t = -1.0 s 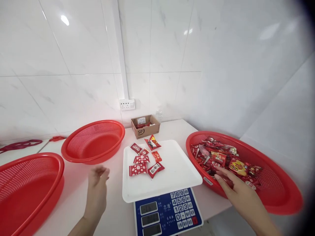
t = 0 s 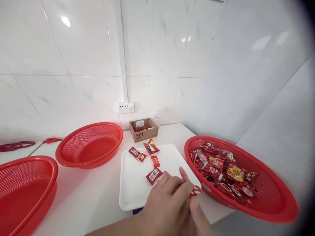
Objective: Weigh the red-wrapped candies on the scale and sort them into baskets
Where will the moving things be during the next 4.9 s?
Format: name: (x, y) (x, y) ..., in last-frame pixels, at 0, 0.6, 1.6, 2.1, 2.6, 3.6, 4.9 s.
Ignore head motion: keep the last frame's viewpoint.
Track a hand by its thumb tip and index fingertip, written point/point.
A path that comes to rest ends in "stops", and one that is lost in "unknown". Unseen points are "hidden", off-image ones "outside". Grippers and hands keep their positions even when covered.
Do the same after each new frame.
pair of red polka-dot candies: (195, 191) (223, 174) (226, 177) (228, 178) (228, 179) (224, 179) (222, 178)
bunch of assorted red candies: (150, 157) (150, 157) (154, 163) (153, 164) (151, 165) (154, 164) (10, 170)
left hand: (186, 195)/(193, 186) (148, 157)/(142, 145) (169, 175)/(163, 158) (165, 168)/(158, 153) (124, 148)/(117, 140) (163, 171)/(161, 164) (174, 174)/(171, 157)
right hand: (196, 190)/(179, 171) (216, 170)/(216, 164) (217, 173)/(215, 165) (217, 173)/(216, 166) (217, 175)/(217, 168) (215, 176)/(214, 168) (213, 176)/(213, 168)

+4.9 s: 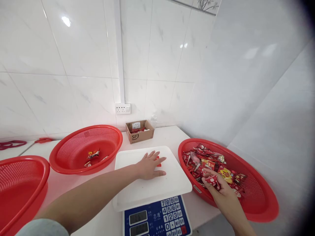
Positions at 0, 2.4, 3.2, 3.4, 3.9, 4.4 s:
red plastic basket: (19, 190) hidden (73, 166) (86, 149) (92, 147) (92, 147)
pair of red polka-dot candies: (212, 180) (206, 181) (207, 181) (206, 181) (197, 174) (147, 180)
right hand: (204, 178)/(204, 170) (201, 177)/(203, 170) (202, 177)/(204, 170) (201, 177)/(203, 171) (191, 173)/(194, 163) (167, 170)/(169, 153)

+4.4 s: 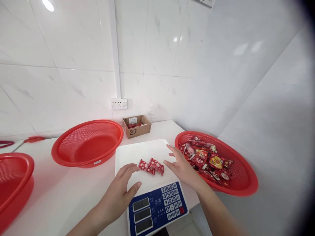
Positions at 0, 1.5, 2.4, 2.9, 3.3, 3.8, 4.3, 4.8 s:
red candy with white label: hidden hidden hidden hidden (155, 150) (154, 152) (154, 152) (167, 152)
small red and orange candies: hidden hidden hidden hidden (170, 158) (157, 155) stops
left hand: (138, 180)/(141, 169) (131, 174)/(134, 166) unknown

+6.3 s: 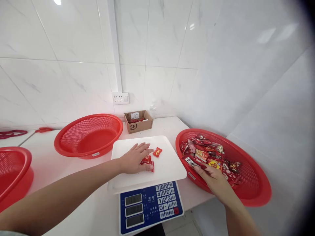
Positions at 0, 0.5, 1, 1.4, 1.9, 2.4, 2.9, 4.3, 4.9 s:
pair of red polka-dot candies: (150, 167) (151, 164) (149, 170) (144, 166) (143, 165) (142, 164) (143, 167) (133, 160) (133, 157)
small red and orange candies: (153, 155) (150, 159) (151, 159) (150, 163) (151, 164) (152, 165) (153, 167) (146, 165) (146, 165)
left hand: (154, 168)/(155, 151) (159, 171)/(159, 160) (158, 162)/(153, 150) (149, 179)/(156, 154) (152, 178)/(155, 154) (145, 182)/(151, 161) (155, 176)/(156, 155) (127, 150)/(126, 141) (130, 171)/(135, 165)

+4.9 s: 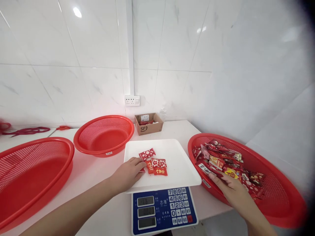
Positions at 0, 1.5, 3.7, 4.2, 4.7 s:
red plastic basket: (31, 178) (31, 178) hidden hidden (101, 134)
pair of red polka-dot candies: (145, 159) (26, 154) stops
small red and orange candies: (158, 167) (161, 161) (35, 148) stops
left hand: (143, 172)/(147, 166) (164, 163)/(160, 160) unknown

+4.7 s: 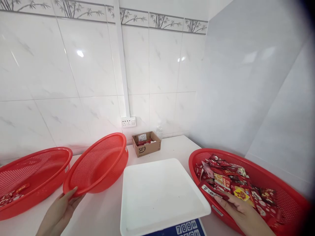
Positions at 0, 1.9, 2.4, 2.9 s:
red plastic basket: (97, 164) (104, 159) stops
red candy with white label: (209, 191) (152, 198) stops
handful of red-wrapped candies: hidden hidden (216, 179) (193, 173)
right hand: (215, 196)/(207, 188) (216, 201)/(211, 187) (219, 185)/(214, 178) (190, 172)/(192, 168)

